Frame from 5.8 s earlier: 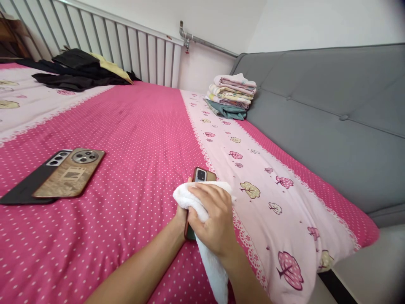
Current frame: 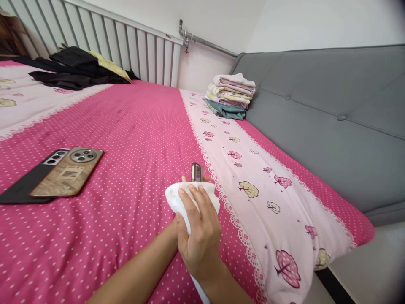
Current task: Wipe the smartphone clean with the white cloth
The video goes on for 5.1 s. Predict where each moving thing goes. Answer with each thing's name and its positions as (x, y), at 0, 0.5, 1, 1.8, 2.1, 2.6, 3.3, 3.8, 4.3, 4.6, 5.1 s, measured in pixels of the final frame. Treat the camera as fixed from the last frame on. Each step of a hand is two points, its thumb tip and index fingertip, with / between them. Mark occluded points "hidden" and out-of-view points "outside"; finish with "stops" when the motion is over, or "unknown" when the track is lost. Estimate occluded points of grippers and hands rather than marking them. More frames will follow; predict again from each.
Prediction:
smartphone in brown translucent case: hidden hidden (204, 221) (213, 218) (214, 217) (218, 216) (215, 205) (211, 199) (209, 195) (205, 195) (204, 192)
white cloth: (191, 218) (199, 224) (208, 226) (227, 235) (235, 235) (239, 235) (225, 235) (212, 232) (209, 233) (206, 237) (207, 238)
right hand: (181, 214)/(181, 191) (196, 206)/(200, 183) (214, 200)/(220, 176) (242, 189)/(236, 170) (245, 184)/(239, 170) (243, 183)/(238, 176) (240, 180)/(235, 178) (224, 184)/(227, 177) (221, 185)/(221, 179) (216, 188)/(216, 182) (214, 189)/(212, 184)

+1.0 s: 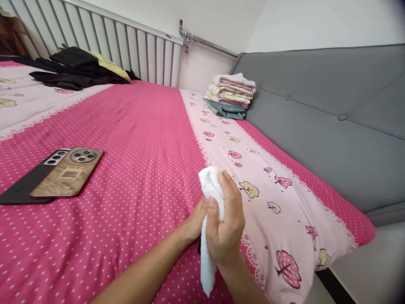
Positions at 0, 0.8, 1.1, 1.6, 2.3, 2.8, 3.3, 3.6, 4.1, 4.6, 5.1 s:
smartphone in brown translucent case: (205, 221) (214, 218) (215, 217) (219, 216) (215, 205) (211, 199) (210, 195) (206, 195) (204, 192) (202, 190) (191, 184)
white cloth: (209, 226) (228, 235) (236, 235) (241, 235) (226, 235) (213, 232) (210, 233) (207, 237) stops
left hand: (215, 203)/(219, 184) (231, 217)/(224, 180) (235, 227)/(230, 183) (235, 234)/(231, 187) (230, 213)/(229, 214) (224, 202)/(220, 211) (221, 202)/(212, 175) (218, 197)/(219, 183) (210, 189)/(214, 183) (211, 185)/(214, 181) (197, 174)/(208, 177)
right hand: (215, 200)/(221, 176) (243, 189)/(237, 170) (246, 183)/(240, 169) (244, 183)/(239, 176) (241, 180)/(236, 178) (225, 184)/(227, 177) (222, 185)/(222, 179) (217, 187)/(216, 182) (214, 188)/(213, 184) (212, 189)/(212, 182) (204, 194)/(204, 181)

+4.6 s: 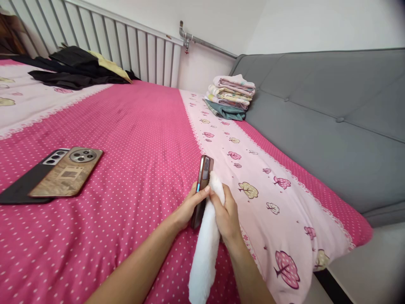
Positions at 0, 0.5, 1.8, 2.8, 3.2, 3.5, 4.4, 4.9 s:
smartphone in brown translucent case: (202, 191) (192, 185) (175, 180) (187, 179) (194, 183) (193, 183) (201, 189) (201, 189)
white cloth: (207, 238) (207, 240) (187, 241) (202, 246) (199, 243) (193, 244) (204, 240) (196, 244)
left hand: (211, 186)/(214, 182) (197, 175)/(208, 178) (162, 167)/(179, 172) (174, 167)/(203, 168) (181, 171)/(213, 174) (179, 169)/(211, 172) (191, 176)/(219, 180) (188, 173)/(224, 180)
right hand: (212, 190)/(212, 183) (204, 194)/(204, 182) (183, 215)/(186, 195) (207, 208)/(199, 191) (209, 202)/(208, 182) (192, 211)/(189, 192) (215, 198)/(214, 180) (201, 207)/(195, 188)

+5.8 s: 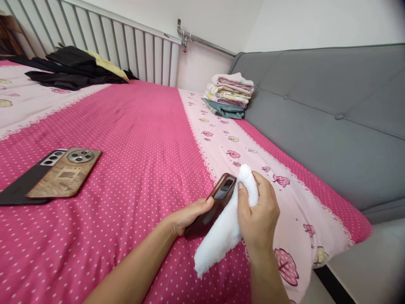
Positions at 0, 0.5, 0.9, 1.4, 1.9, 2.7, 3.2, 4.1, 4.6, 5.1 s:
smartphone in brown translucent case: (211, 207) (210, 210) (209, 203) (202, 192) (196, 186) (187, 182) (190, 182) (196, 188) stops
white cloth: (226, 224) (220, 226) (213, 234) (200, 240) (201, 247) (208, 249) (214, 248) (214, 241) stops
left hand: (213, 199)/(231, 206) (213, 189)/(238, 203) (205, 182)/(231, 199) (184, 173)/(216, 192) (179, 171)/(212, 179) (171, 169)/(200, 167) (174, 168)/(207, 169) (185, 171)/(215, 178) stops
right hand: (244, 184)/(249, 171) (235, 189)/(234, 171) (219, 195)/(213, 178) (200, 205)/(188, 187) (191, 217)/(175, 199) (196, 217)/(180, 202) (206, 212)/(190, 196) (216, 200)/(204, 183) stops

